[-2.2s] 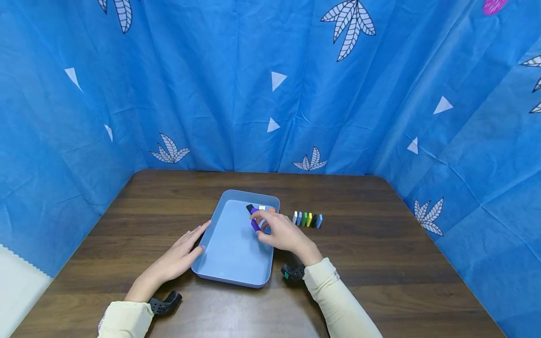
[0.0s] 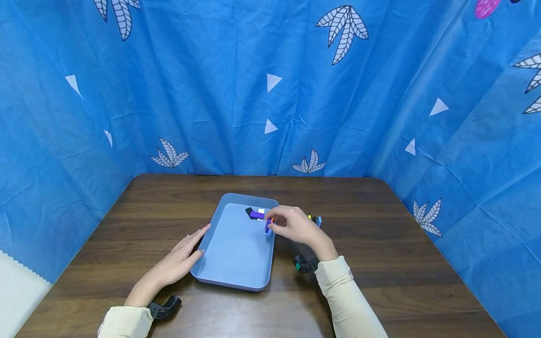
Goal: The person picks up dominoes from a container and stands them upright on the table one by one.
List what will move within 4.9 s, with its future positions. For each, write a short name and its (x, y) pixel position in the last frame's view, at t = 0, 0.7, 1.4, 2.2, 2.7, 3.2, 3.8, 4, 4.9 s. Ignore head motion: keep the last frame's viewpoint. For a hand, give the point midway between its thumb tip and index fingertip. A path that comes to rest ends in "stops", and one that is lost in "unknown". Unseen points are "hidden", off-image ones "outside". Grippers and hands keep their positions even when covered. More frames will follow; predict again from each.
purple domino: (268, 225) (283, 223) (291, 226) (294, 230) stops
right hand: (266, 225) (280, 223) (291, 227) (294, 232) (295, 232) (292, 227) (281, 217) (277, 215) (258, 214)

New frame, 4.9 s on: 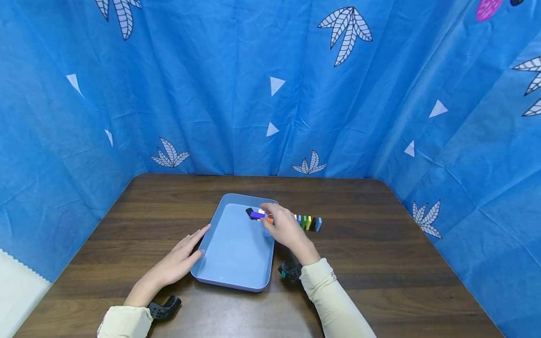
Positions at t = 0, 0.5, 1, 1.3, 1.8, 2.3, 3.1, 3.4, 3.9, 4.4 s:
purple domino: (257, 216) (256, 216) (255, 216) (255, 215) (254, 219) (254, 223) (254, 228) stops
right hand: (259, 215) (254, 220) (254, 222) (255, 224) (255, 226) (255, 228) (255, 232) stops

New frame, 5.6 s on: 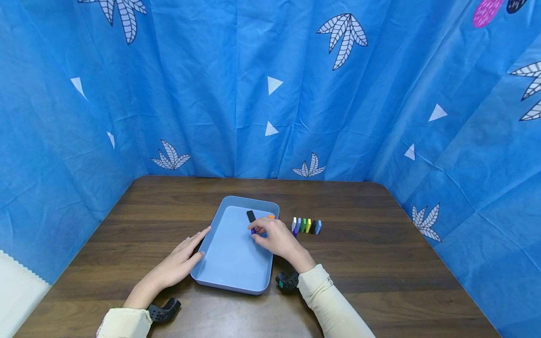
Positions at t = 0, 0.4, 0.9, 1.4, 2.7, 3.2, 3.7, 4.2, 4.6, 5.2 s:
purple domino: (254, 231) (255, 230) (256, 230) (258, 229) (262, 232) (264, 233) (266, 233) (270, 232) (271, 230) (275, 223)
right hand: (249, 235) (250, 234) (251, 233) (253, 231) (256, 232) (258, 234) (261, 235) (265, 233) (267, 231) (272, 226)

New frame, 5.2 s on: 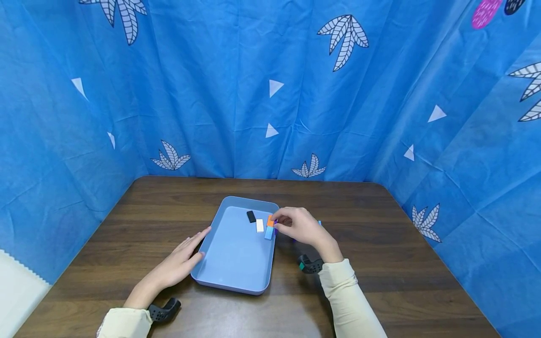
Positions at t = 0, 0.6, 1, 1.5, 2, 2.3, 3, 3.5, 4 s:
purple domino: (276, 223) (282, 223) (286, 221) (292, 218) (299, 216) (302, 219) (301, 227) (299, 231) (300, 235)
right hand: (273, 226) (279, 222) (285, 219) (291, 216) (297, 216) (300, 220) (302, 228) (301, 234) (301, 236)

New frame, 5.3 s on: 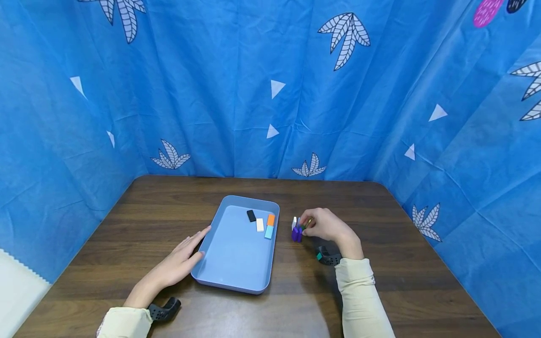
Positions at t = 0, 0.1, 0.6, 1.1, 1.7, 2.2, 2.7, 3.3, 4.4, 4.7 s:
right hand: (303, 232) (303, 229) (292, 225) (285, 227) (278, 230) (277, 230) stops

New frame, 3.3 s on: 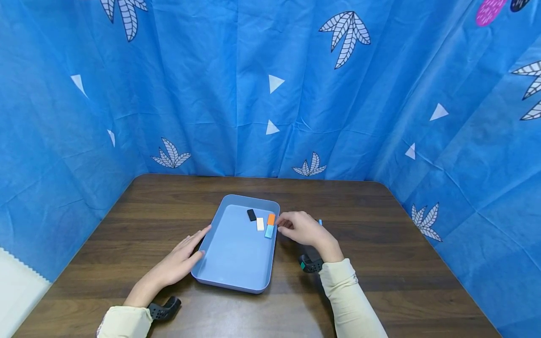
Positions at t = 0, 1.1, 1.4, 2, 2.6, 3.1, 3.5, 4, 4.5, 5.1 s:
right hand: (276, 230) (276, 229) (275, 228) (268, 230) (262, 237) (258, 239) (257, 237) (256, 234) (255, 238) (255, 240)

